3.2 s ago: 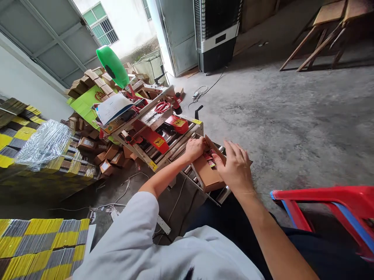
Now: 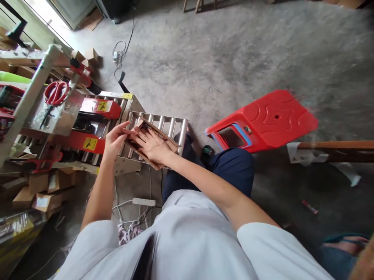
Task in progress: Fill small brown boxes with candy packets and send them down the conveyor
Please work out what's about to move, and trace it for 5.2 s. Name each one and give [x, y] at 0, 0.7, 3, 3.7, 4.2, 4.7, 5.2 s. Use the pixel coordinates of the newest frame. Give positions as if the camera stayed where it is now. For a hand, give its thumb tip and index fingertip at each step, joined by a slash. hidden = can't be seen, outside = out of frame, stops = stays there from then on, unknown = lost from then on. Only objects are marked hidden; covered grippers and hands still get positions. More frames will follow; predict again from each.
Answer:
small brown box of candy packets: [150, 143] [164, 143] hidden hidden hidden hidden hidden
small brown box of candy packets: hidden hidden outside outside [307, 159] [141, 134] [148, 140]
left hand: [131, 133]/[131, 122] [147, 120]/[147, 115] [254, 160]/[249, 143] outside [251, 154]/[260, 164] unknown

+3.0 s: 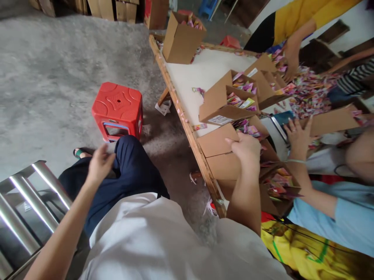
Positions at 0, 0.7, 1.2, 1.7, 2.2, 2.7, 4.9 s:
small brown box of candy packets: [228, 140] [224, 149] [114, 139] outside outside outside hidden
left hand: [116, 154]/[108, 143] [185, 143]/[192, 147] [104, 155]/[119, 154] unknown
right hand: [226, 140]/[231, 140] [225, 153]/[226, 153] [119, 184]/[117, 191] [0, 260]/outside outside outside [258, 173]/[263, 181]

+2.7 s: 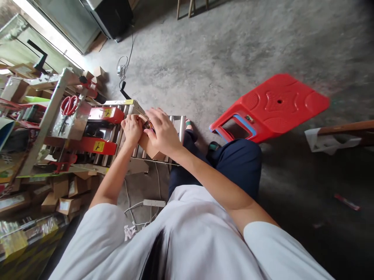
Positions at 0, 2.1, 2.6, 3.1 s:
small brown box of candy packets: hidden hidden [224, 130] [134, 135]

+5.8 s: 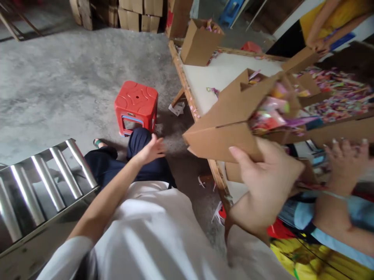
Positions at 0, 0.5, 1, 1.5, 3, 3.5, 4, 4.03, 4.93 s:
small brown box of candy packets: [243, 121] [21, 173] [10, 193] [23, 191] [26, 185] hidden hidden hidden hidden
small brown box of candy packets: hidden hidden hidden hidden hidden [247, 173] [266, 176] [269, 178] outside
right hand: [233, 146]/[235, 141] [66, 185]/[61, 188] [12, 206]/[14, 198] [13, 189]/outside [73, 147]/[65, 137] [230, 142]/[235, 137] [267, 176]/[271, 183] [272, 179]/[276, 186] [42, 191]/[43, 196]

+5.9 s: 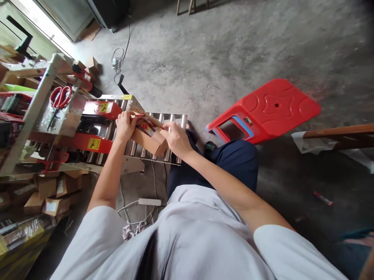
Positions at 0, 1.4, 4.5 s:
left hand: [135, 118]/[134, 116] [158, 138]/[154, 120] [122, 126]/[125, 119]
right hand: [164, 130]/[159, 129] [152, 146]/[148, 129] [177, 140]/[170, 143]

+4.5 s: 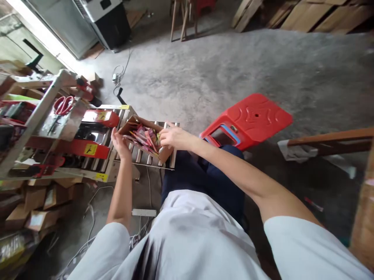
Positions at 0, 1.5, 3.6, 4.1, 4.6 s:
small brown box of candy packets: [144, 138] [152, 143] hidden hidden hidden
small brown box of candy packets: hidden hidden hidden outside [144, 135]
left hand: [120, 131]/[123, 126] [161, 145]/[153, 131] [222, 160]/[228, 147] [288, 184]/[310, 217] [127, 134]/[134, 128]
right hand: [169, 145]/[163, 148] [162, 148]/[153, 132] unknown

